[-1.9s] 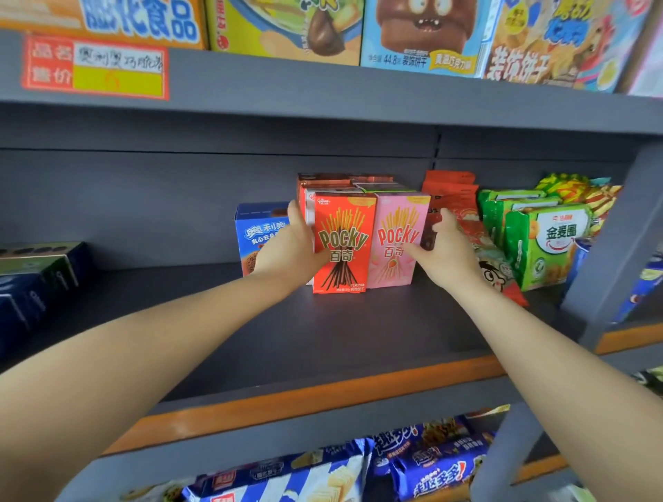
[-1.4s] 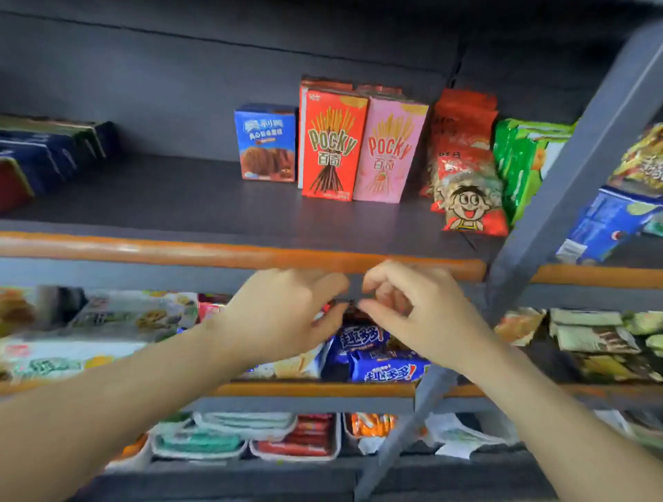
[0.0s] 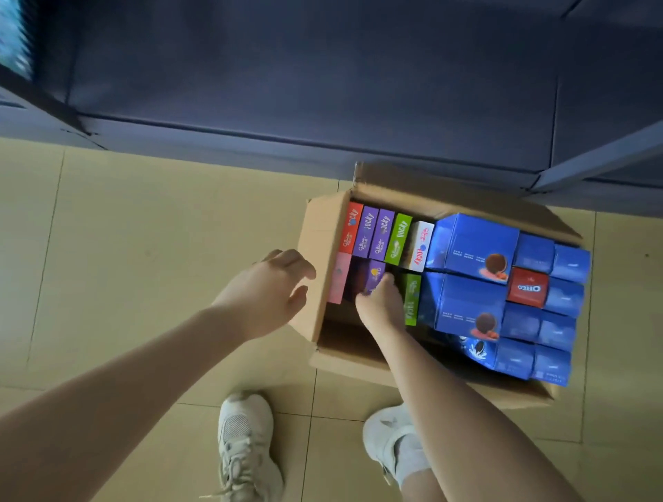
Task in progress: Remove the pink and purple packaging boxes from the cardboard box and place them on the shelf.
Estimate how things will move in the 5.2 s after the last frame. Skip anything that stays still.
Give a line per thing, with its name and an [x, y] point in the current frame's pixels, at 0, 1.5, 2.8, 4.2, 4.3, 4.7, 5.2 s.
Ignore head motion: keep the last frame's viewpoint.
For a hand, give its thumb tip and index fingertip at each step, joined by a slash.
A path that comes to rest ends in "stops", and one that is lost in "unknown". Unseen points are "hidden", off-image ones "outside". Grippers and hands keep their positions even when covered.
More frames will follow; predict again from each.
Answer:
purple Pocky box: [374, 275] [457, 275] hidden hidden hidden hidden hidden
pink Pocky box: [339, 277] [357, 291] hidden hidden hidden hidden hidden
left hand: [304, 280]/[316, 270] [354, 325]/[355, 285] unknown
right hand: [363, 291]/[375, 283] [478, 279]/[486, 265] unknown

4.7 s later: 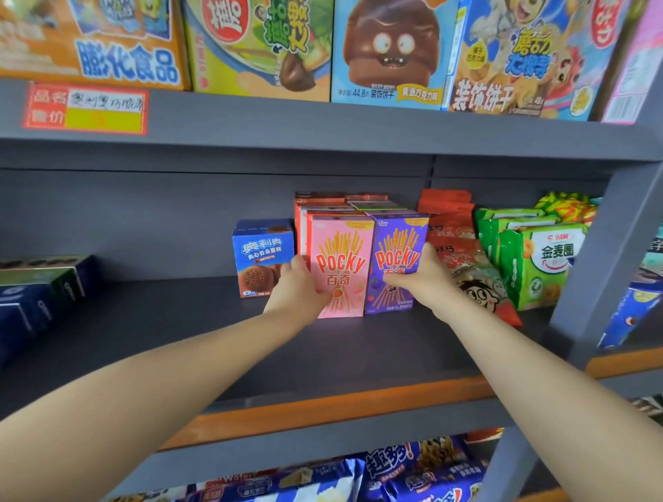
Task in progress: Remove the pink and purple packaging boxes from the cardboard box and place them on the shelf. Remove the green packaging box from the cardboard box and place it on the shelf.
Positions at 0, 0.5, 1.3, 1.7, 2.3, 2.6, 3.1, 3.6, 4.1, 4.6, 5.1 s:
purple Pocky box: [397, 263] [390, 264] [371, 253] stops
pink Pocky box: [340, 266] [331, 266] [336, 243] stops
left hand: [332, 288]/[307, 264] [329, 278]/[308, 258] outside outside outside outside outside outside outside outside outside
right hand: [382, 277]/[404, 252] [375, 273]/[402, 250] outside outside outside outside outside outside outside outside outside/[532, 461]

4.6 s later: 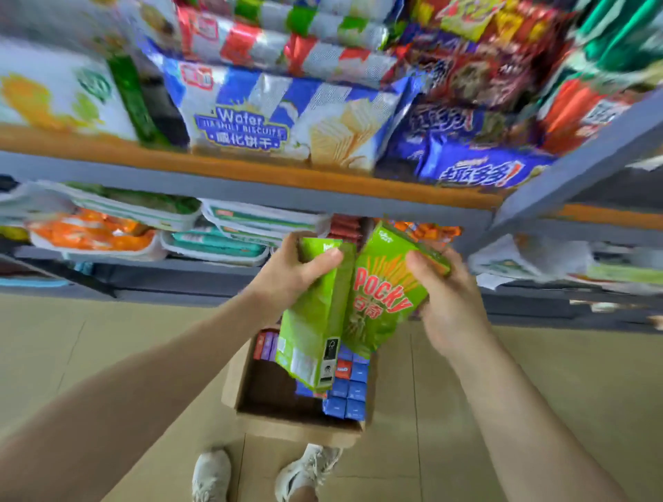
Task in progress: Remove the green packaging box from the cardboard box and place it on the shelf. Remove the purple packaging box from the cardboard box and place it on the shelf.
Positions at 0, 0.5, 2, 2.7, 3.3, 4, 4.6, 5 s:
green Pocky box: [388, 288] outside hidden hidden outside outside outside outside
green Pocky box: [316, 313] hidden hidden hidden outside outside outside outside

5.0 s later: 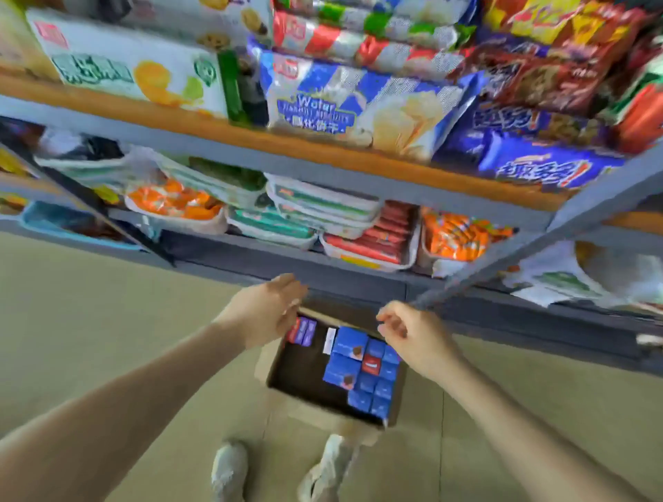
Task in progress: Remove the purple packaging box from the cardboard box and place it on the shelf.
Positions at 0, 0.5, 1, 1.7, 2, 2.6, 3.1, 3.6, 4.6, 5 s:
purple Pocky box: [310, 332] [310, 332] [312, 327] [334, 336] [340, 334] [362, 296] [334, 340] outside hidden outside
purple Pocky box: [301, 330] [301, 330] [301, 330] [307, 333] [309, 334] [297, 309] [239, 308] [466, 81] outside outside
left hand: [299, 307]/[308, 298] [270, 351]/[274, 337] [278, 340]/[283, 329] [297, 339]/[300, 337] [312, 348]/[309, 329] [304, 283]/[290, 270] [284, 242]/[310, 232] unknown
right hand: [381, 325]/[376, 318] [300, 351]/[308, 333] [302, 345]/[307, 328] [344, 342]/[345, 334] [349, 334]/[355, 322] [378, 273]/[385, 267] [391, 219]/[388, 213] unknown

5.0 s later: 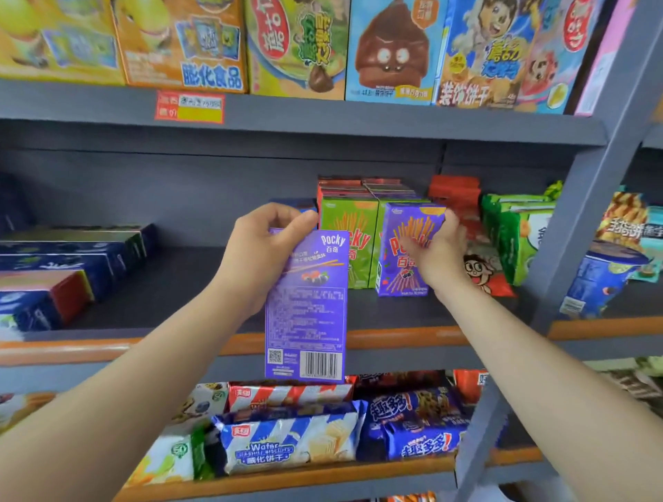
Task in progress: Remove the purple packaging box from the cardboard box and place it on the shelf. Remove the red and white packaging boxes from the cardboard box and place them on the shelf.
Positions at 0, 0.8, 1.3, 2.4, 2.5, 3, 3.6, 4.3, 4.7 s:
purple Pocky box: [409, 249] [418, 224] [411, 256] [404, 250] [401, 250] [401, 250] hidden hidden hidden
purple Pocky box: [307, 305] [378, 283] [327, 254] [350, 249] [347, 250] [347, 250] hidden hidden hidden
left hand: [315, 212]/[307, 228] [422, 353]/[367, 293] [338, 270]/[329, 249] [330, 253]/[312, 228] [329, 245]/[319, 218] outside outside outside outside
right hand: [400, 240]/[437, 214] [403, 262]/[415, 237] [422, 253]/[429, 232] [417, 239]/[430, 202] [422, 249]/[420, 234] outside/[358, 499] outside outside outside

